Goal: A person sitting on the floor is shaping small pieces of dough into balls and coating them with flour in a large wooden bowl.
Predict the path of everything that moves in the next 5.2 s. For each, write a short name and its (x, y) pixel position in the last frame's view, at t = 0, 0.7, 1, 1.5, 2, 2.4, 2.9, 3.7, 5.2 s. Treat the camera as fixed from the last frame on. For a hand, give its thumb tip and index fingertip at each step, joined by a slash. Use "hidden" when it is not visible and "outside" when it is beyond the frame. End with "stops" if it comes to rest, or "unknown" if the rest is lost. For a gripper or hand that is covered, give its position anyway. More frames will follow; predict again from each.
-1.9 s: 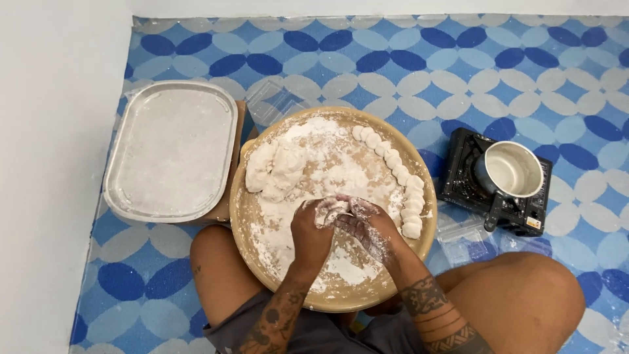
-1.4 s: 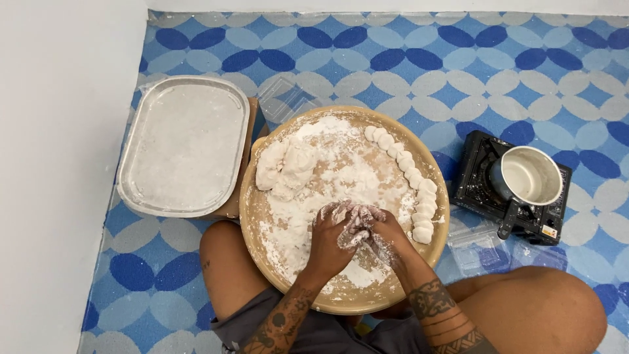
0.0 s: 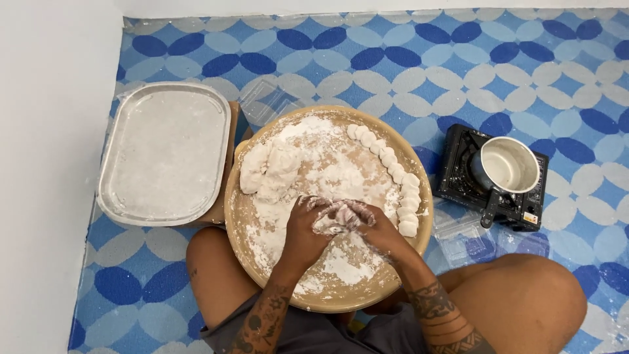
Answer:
white dough ball: (341, 214) (341, 212) (344, 218) (345, 213) (339, 217) (334, 219) (332, 221) (331, 223) (344, 220)
left hand: (341, 231)/(333, 213) (343, 234)/(330, 213) (341, 233)/(336, 218) (344, 236)/(330, 209) (337, 232)/(327, 214) (335, 232)/(327, 211) (331, 229)/(330, 216) (329, 230)/(328, 216) (271, 191)/(269, 183)
right hand: (347, 219)/(342, 209) (357, 215)/(350, 211) (343, 215)/(344, 221) (350, 216)/(344, 218) (355, 230)/(352, 232) (353, 228)/(347, 228) (351, 222)/(347, 226) (343, 222)/(337, 221) (340, 223)/(336, 213)

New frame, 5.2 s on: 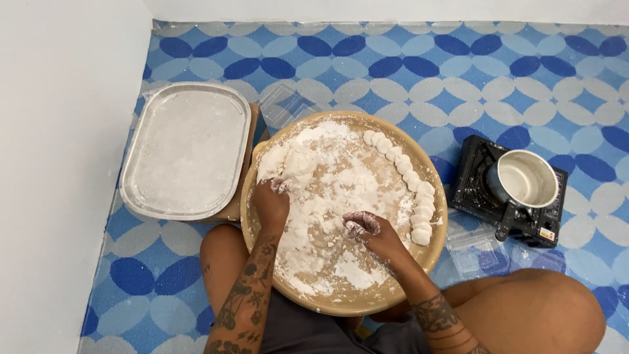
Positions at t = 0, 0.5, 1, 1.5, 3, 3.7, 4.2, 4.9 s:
left hand: (281, 194)/(280, 185) (334, 225)/(329, 198) (352, 250)/(347, 201) (352, 243)/(354, 222) (363, 245)/(354, 210) (353, 232)/(347, 222) (359, 244)/(355, 218) (355, 243)/(350, 227)
right hand: (351, 228)/(347, 218) (353, 228)/(355, 216) (363, 239)/(360, 222) (358, 240)/(359, 223) (361, 226)/(356, 212) (360, 231)/(362, 214) (366, 231)/(364, 221) (368, 238)/(361, 227)

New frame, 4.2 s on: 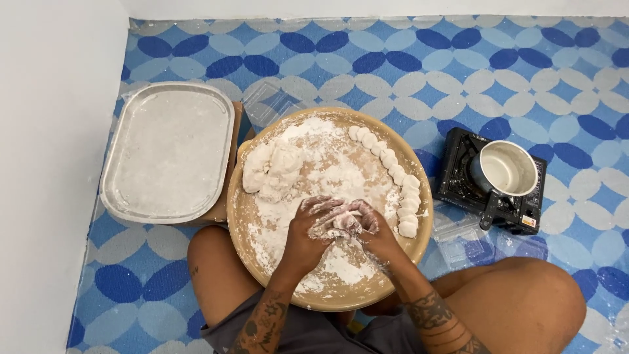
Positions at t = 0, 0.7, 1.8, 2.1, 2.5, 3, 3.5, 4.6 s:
left hand: (349, 237)/(344, 212) (345, 237)/(340, 221) (343, 232)/(343, 215) (345, 234)/(347, 209) (339, 221)/(344, 220) (329, 229)/(320, 220) (335, 219)/(341, 221) (324, 228)/(330, 225)
right hand: (356, 225)/(354, 215) (359, 232)/(351, 221) (350, 218)/(345, 194) (354, 222)/(346, 223) (353, 225)/(339, 218) (349, 225)/(339, 230) (344, 224)/(336, 205) (344, 229)/(349, 191)

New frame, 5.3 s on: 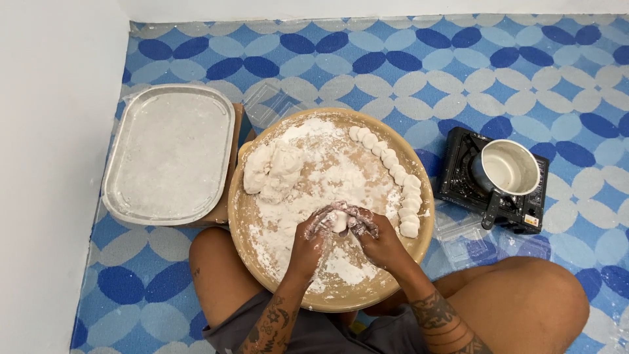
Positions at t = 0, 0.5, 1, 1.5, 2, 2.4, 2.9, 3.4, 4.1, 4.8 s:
left hand: (333, 223)/(325, 209) (320, 229)/(325, 224) (330, 220)/(342, 224) (323, 232)/(319, 220) (327, 233)/(332, 228) (330, 226)/(328, 218) (333, 224)/(341, 218) (327, 230)/(333, 224) (327, 231)/(331, 231) (331, 231)/(338, 220)
right hand: (354, 224)/(344, 215) (350, 221)/(339, 198) (348, 221)/(334, 214) (347, 217)/(347, 201) (346, 226)/(336, 226) (340, 225)/(340, 203) (347, 222)/(345, 199) (352, 218)/(341, 208) (346, 223)/(346, 194) (347, 224)/(338, 210)

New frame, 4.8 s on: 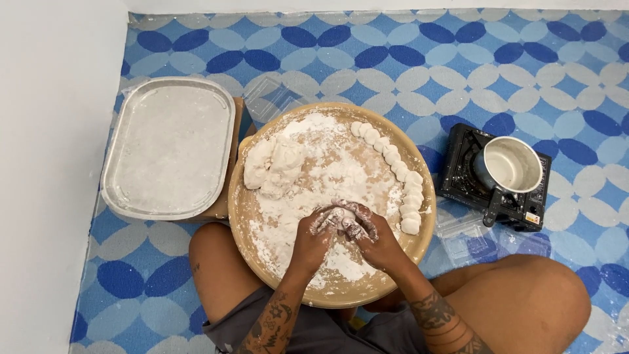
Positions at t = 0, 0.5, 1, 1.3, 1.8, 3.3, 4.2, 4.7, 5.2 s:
white dough ball: (340, 216) (343, 217) (346, 216) (367, 215) (406, 228) (407, 241) stops
floury piece of dough: hidden hidden hidden hidden hidden (284, 183) (318, 215) (333, 221) (341, 216)
left hand: (331, 227)/(338, 216) (332, 222)/(338, 218) (338, 219)/(345, 210) (365, 222)/(363, 212) (397, 236)/(394, 227) (287, 193)/(274, 179) (325, 226)/(308, 203) (333, 236)/(320, 208) (277, 205)/(258, 191)
right hand: (347, 220)/(338, 206) (347, 220)/(343, 197) (349, 221)/(348, 196) (374, 222)/(373, 208) (413, 233)/(416, 226) (296, 196)/(294, 180) (322, 210)/(316, 203) (324, 226)/(324, 217) (337, 217)/(334, 212)

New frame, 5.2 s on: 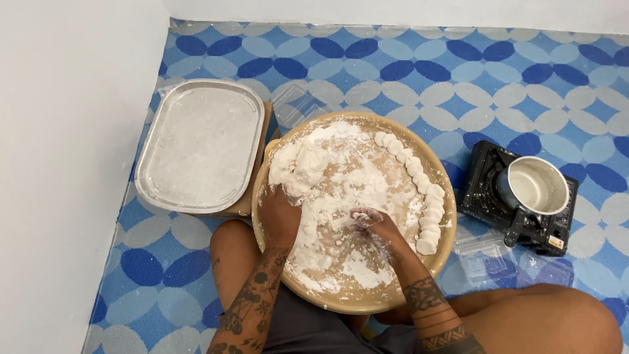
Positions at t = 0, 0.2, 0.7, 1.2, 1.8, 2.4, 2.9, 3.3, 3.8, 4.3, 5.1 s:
floury piece of dough: (361, 217) (349, 223) (348, 220) (350, 213) (353, 224) (364, 214) (360, 218) (361, 213) (362, 224) (365, 223) (367, 220)
small scrap of dough: hidden hidden hidden hidden hidden hidden hidden hidden hidden (316, 210) (328, 183)
left hand: (299, 202)/(282, 187) (305, 207)/(283, 194) (299, 205)/(287, 193) (344, 225)/(342, 212) (358, 229)/(346, 214) (360, 230)/(356, 210) (351, 232)/(355, 221) (359, 232)/(353, 207) (359, 232)/(358, 216) (322, 218)/(322, 208) (360, 231)/(365, 218)
right hand: (358, 217)/(355, 213) (345, 222)/(342, 220) (342, 221)/(340, 217) (355, 217)/(358, 202) (374, 220)/(378, 214) (385, 232)/(377, 213) (373, 225)/(369, 218) (379, 210)/(374, 208) (374, 229)/(365, 226) (366, 233)/(360, 225) (371, 227)/(368, 217)

